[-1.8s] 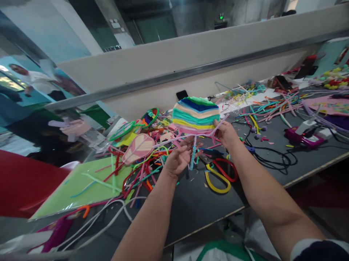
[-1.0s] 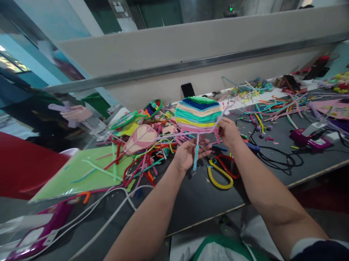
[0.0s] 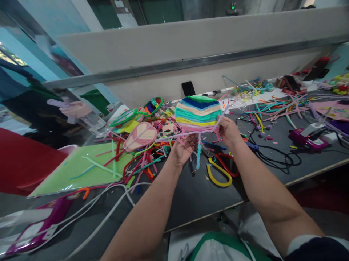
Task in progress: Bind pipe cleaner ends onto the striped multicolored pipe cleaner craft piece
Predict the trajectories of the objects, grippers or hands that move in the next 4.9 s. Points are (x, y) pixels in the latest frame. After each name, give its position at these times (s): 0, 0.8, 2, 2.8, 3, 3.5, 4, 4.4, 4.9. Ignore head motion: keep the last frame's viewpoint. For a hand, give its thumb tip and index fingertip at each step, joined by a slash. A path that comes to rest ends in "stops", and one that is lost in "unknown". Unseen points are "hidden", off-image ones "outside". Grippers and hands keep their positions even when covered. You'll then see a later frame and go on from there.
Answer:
striped multicolored pipe cleaner craft piece: (198, 115) (197, 117) (191, 114) (189, 106) (189, 105) (188, 104) (192, 104) (197, 107) (190, 106)
left hand: (189, 134)/(194, 134) (193, 136)/(202, 136) (197, 135)/(196, 132) (197, 135)/(197, 133) (198, 135)/(197, 132) (198, 135)/(196, 134) (201, 139)/(199, 130) (188, 136)/(194, 128) (190, 130)/(187, 127)
right hand: (217, 117)/(216, 120) (216, 117)/(214, 120) (203, 128)/(208, 130) (203, 126)/(206, 126) (204, 126)/(206, 125) (204, 127)/(205, 125) (208, 123)/(209, 121) (214, 120)/(216, 119) (215, 119)/(214, 110)

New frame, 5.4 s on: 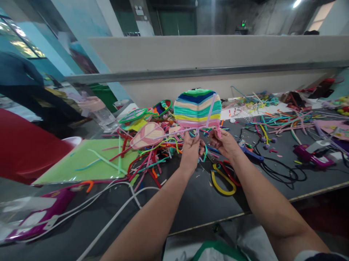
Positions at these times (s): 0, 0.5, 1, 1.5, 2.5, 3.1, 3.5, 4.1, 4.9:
striped multicolored pipe cleaner craft piece: (197, 109) (198, 110) (200, 110) (202, 110) (223, 117) (222, 119) (218, 122) (220, 127) (220, 130)
left hand: (202, 136)/(196, 132) (202, 136)/(196, 131) (202, 136)/(195, 129) (201, 137)/(199, 131) (210, 141)/(212, 142) (210, 141)/(216, 144) (208, 143)/(222, 144) (212, 147)/(223, 150) (214, 152)/(219, 148)
right hand: (215, 132)/(212, 134) (215, 133)/(213, 135) (214, 136)/(216, 139) (217, 134)/(217, 139) (236, 120)/(234, 124) (234, 120)/(232, 123) (232, 121)/(227, 119) (239, 119)/(230, 119) (238, 119)/(230, 120)

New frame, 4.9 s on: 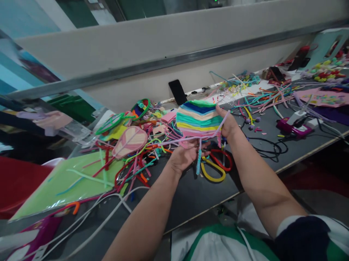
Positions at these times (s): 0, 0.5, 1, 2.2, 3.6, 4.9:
striped multicolored pipe cleaner craft piece: (199, 120) (161, 120) (161, 121) (161, 119) (165, 118) (182, 116)
left hand: (196, 145)/(201, 139) (168, 129)/(174, 128) (170, 129)/(176, 129) (169, 129)/(178, 132) (174, 131)/(185, 131) (196, 142)/(198, 138)
right hand: (215, 106)/(208, 108) (185, 134)/(188, 129) (189, 128)/(191, 127) (189, 129)/(190, 129) (192, 130)/(194, 133) (198, 118)/(201, 122)

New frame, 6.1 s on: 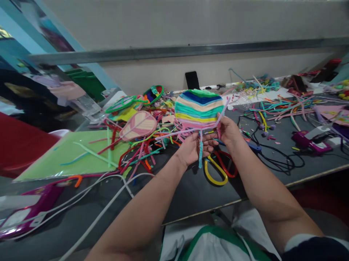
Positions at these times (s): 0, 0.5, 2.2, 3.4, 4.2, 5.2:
striped multicolored pipe cleaner craft piece: (199, 111) (196, 113) (173, 109) (189, 93) (199, 113) (218, 106)
right hand: (216, 114)/(214, 115) (214, 116)/(214, 115) (201, 125)/(190, 132) (204, 122)/(203, 118) (220, 110)/(214, 110) (231, 107)/(231, 105)

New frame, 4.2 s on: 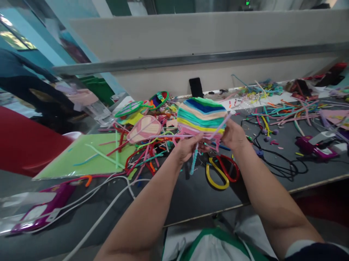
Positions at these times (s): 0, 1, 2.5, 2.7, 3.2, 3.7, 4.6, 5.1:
striped multicolored pipe cleaner craft piece: (202, 118) (220, 111) (206, 109) (191, 100) (191, 102) (190, 102) (193, 101) (193, 102)
left hand: (202, 133)/(207, 135) (207, 140)/(207, 138) (203, 134)/(202, 135) (196, 129)/(195, 129) (197, 130)/(197, 130) (199, 131)/(199, 130) stops
right hand: (222, 116)/(216, 115) (232, 113)/(233, 111) (236, 111)/(228, 110) (209, 131)/(208, 126) (201, 132)/(205, 133) (203, 130)/(207, 134) (210, 126)/(211, 122) (211, 126)/(214, 124)

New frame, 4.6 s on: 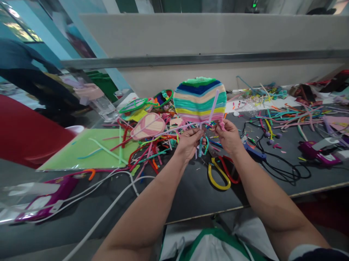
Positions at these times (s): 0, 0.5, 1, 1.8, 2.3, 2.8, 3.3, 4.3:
striped multicolored pipe cleaner craft piece: (200, 101) (200, 101) (204, 102) (205, 102) (208, 99) stops
right hand: (216, 127)/(217, 123) (217, 126)/(220, 125) (224, 125)/(223, 123) (221, 131)/(222, 122) (223, 126)/(227, 120) (218, 126)/(222, 120) (216, 125)/(221, 121) (221, 124)/(225, 119)

